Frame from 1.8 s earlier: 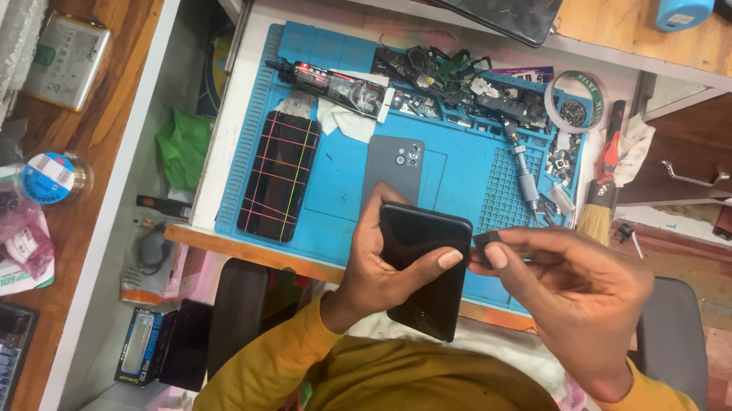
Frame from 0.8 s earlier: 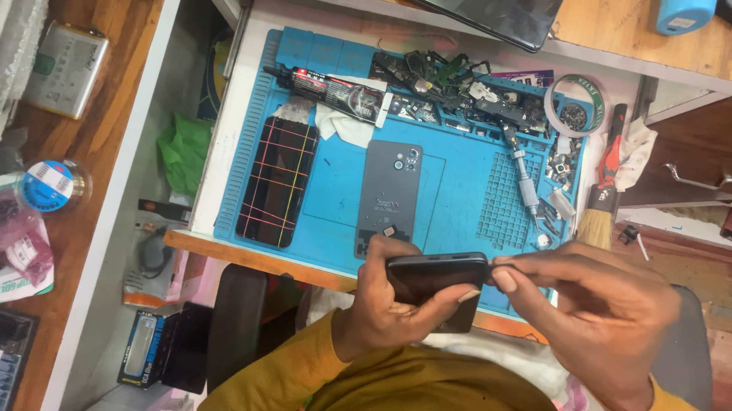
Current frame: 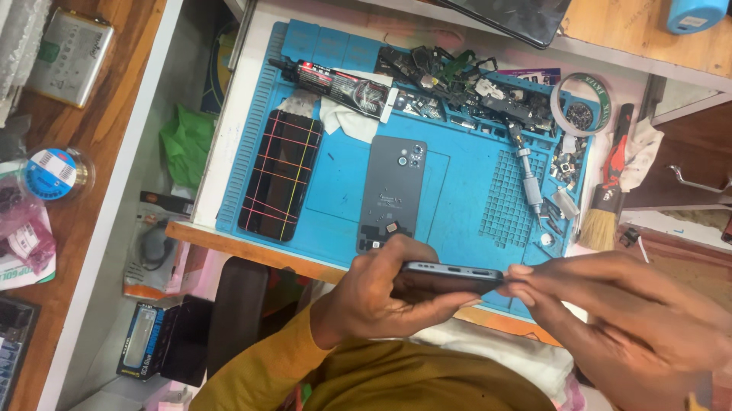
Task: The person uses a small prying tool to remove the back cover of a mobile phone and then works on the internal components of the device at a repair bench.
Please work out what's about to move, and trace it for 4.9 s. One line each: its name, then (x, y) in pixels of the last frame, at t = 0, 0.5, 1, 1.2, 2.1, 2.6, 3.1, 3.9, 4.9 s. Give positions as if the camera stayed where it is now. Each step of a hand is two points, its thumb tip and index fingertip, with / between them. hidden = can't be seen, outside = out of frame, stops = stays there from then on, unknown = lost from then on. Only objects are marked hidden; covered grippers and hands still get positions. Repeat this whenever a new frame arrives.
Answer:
black smartphone: (448, 281) (467, 287) (486, 285) (478, 282) (490, 296) (509, 286) (521, 271) (517, 244) (530, 255)
left hand: (465, 305)/(434, 262) (467, 312)/(448, 277) (483, 308)/(459, 287) (480, 307)/(457, 281) (487, 325)/(464, 275) (518, 319)/(506, 269) (529, 293)/(509, 253) (533, 273)/(514, 231) (533, 273)/(520, 244)
right hand: (524, 295)/(523, 266) (561, 327)/(528, 281) (546, 321)/(532, 267) (539, 287)/(531, 267) (565, 286)/(557, 266) (568, 305)/(567, 274) (586, 311)/(570, 266) (580, 275)/(577, 253) (575, 254)/(581, 230)

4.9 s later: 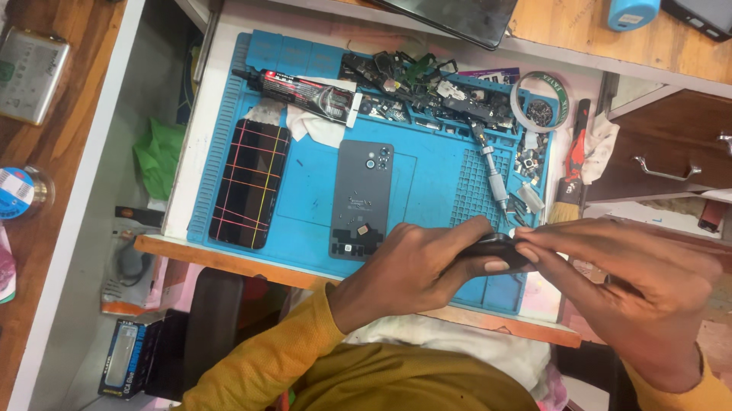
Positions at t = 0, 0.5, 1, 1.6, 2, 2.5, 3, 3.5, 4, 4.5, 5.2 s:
black smartphone: (494, 251) (494, 247) (503, 257) (508, 267) (506, 263) (490, 234) (414, 226) (391, 222) (406, 222) (398, 224) (380, 245)
small black prying pick: hidden hidden hidden hidden hidden (624, 221) (558, 242) (494, 262) (500, 266) (495, 268) (494, 265)
left hand: (497, 269)/(485, 241) (498, 266)/(478, 244) (509, 282)/(491, 256) (493, 284)/(495, 262) (494, 275)/(490, 247) (444, 224)/(422, 178) (424, 196)/(408, 190) (398, 193)/(366, 166) (416, 199)/(371, 171) (416, 203)/(352, 175) (432, 234)/(337, 208)
right hand: (535, 248)/(539, 225) (545, 281)/(524, 241) (542, 268)/(528, 240) (547, 275)/(534, 256) (576, 243)/(561, 237) (546, 232)/(598, 231) (486, 292)/(507, 263) (506, 273)/(501, 251) (504, 274)/(510, 259) (498, 277)/(507, 276) (491, 278)/(502, 275)

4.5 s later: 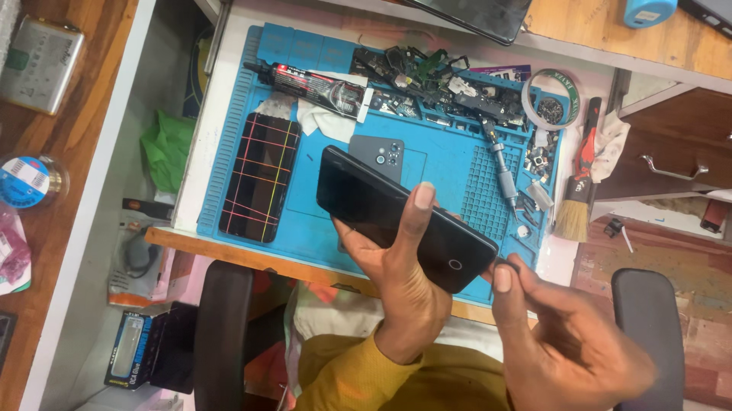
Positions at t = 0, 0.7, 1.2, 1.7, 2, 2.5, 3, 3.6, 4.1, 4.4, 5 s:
black smartphone: (406, 219) (386, 240) (372, 225) (368, 216) (376, 220) (382, 219) (377, 209) (380, 209) (382, 207) (383, 206) (388, 209)
small black prying pick: (503, 265) (502, 262) (505, 272) (508, 282) (484, 278) hidden hidden hidden hidden hidden (446, 243)
left hand: (425, 197)/(359, 169) (438, 230)/(343, 202) (418, 227)/(317, 188) (418, 223)/(306, 166) (436, 228)/(332, 160) (448, 225)/(353, 170) (431, 216)/(361, 164) (427, 219)/(371, 163) (426, 215)/(372, 150) (430, 216)/(378, 152) (430, 217)/(380, 155)
right hand: (506, 274)/(515, 273) (499, 274)/(510, 272) (491, 288)/(495, 281) (510, 292)/(512, 265) (499, 290)/(506, 260) (476, 271)/(479, 253) (456, 260)/(455, 243) (457, 263)/(451, 249) (453, 264)/(448, 251) (450, 264)/(450, 247) (453, 255)/(456, 233)

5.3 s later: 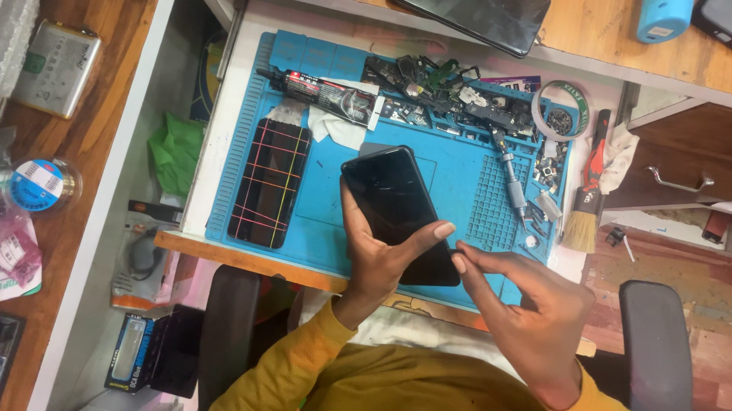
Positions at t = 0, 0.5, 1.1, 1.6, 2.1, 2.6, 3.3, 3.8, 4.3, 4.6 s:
black smartphone: (400, 217) (396, 231) (396, 225) (402, 229) (409, 221) (412, 231) (411, 230) (405, 233) (409, 241) (411, 244)
small black prying pick: (455, 252) hidden hidden hidden hidden (461, 236) (458, 245) (456, 236) (460, 244) (462, 249)
left hand: (443, 228)/(391, 166) (440, 234)/(382, 196) (438, 227)/(384, 181) (438, 227)/(392, 172) (433, 209)/(400, 171) (429, 215)/(400, 166) (440, 227)/(402, 186) (435, 234)/(393, 195) (440, 240)/(399, 191) (448, 254)/(402, 189)
right hand: (464, 264)/(469, 244) (452, 258)/(459, 253) (456, 257)/(462, 250) (461, 258)/(457, 251) (460, 255)/(468, 244) (473, 248)/(471, 228) (461, 257)/(472, 250) (466, 253)/(467, 239) (461, 260)/(473, 251) (468, 261)/(465, 248)

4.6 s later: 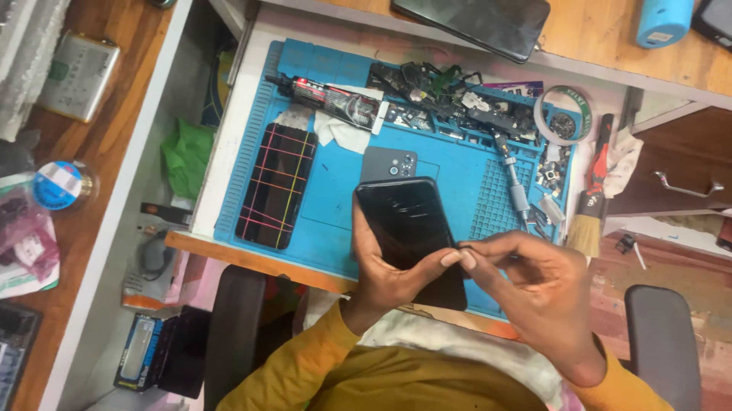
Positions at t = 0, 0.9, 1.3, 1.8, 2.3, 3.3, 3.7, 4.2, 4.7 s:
black smartphone: (412, 242) (414, 244) (414, 244) (421, 248) (427, 250) (435, 263) (423, 256) (435, 257) (445, 255)
small black prying pick: (462, 248) (480, 237) (490, 232) (467, 228) (475, 230) (486, 241) (491, 224) (486, 228) (494, 229)
left hand: (448, 252)/(403, 189) (451, 247)/(421, 191) (445, 244)/(412, 179) (444, 247)/(416, 183) (455, 256)/(421, 196) (471, 280)/(445, 211) (452, 258)/(423, 194) (466, 271)/(439, 212) (474, 285)/(434, 234)
right hand: (469, 260)/(465, 247) (461, 266)/(463, 250) (492, 241)/(494, 211) (479, 239)/(482, 219) (481, 237)/(498, 230) (494, 235)/(493, 226) (499, 225)/(497, 207) (496, 240)/(512, 229) (492, 227)/(507, 225)

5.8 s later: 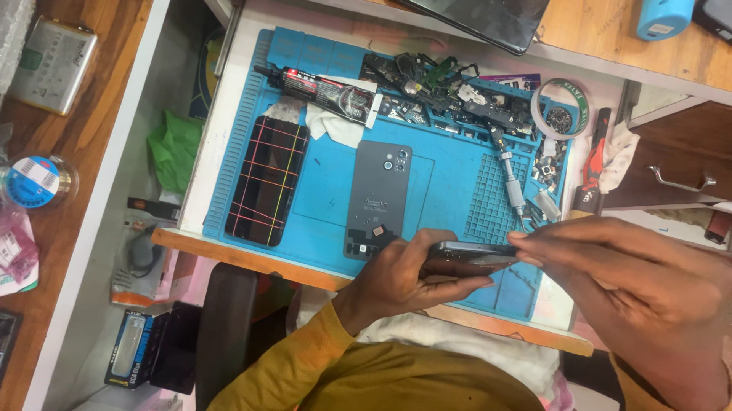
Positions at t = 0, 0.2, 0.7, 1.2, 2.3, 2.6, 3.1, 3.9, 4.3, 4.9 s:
right hand: (542, 251)/(528, 229) (540, 253)/(535, 234) (529, 280)/(514, 251) (544, 271)/(529, 253) (525, 256)/(522, 236) (525, 258)/(523, 233) (521, 253)/(519, 231) (516, 280)/(502, 249) (512, 269)/(499, 252) (518, 261)/(501, 243)

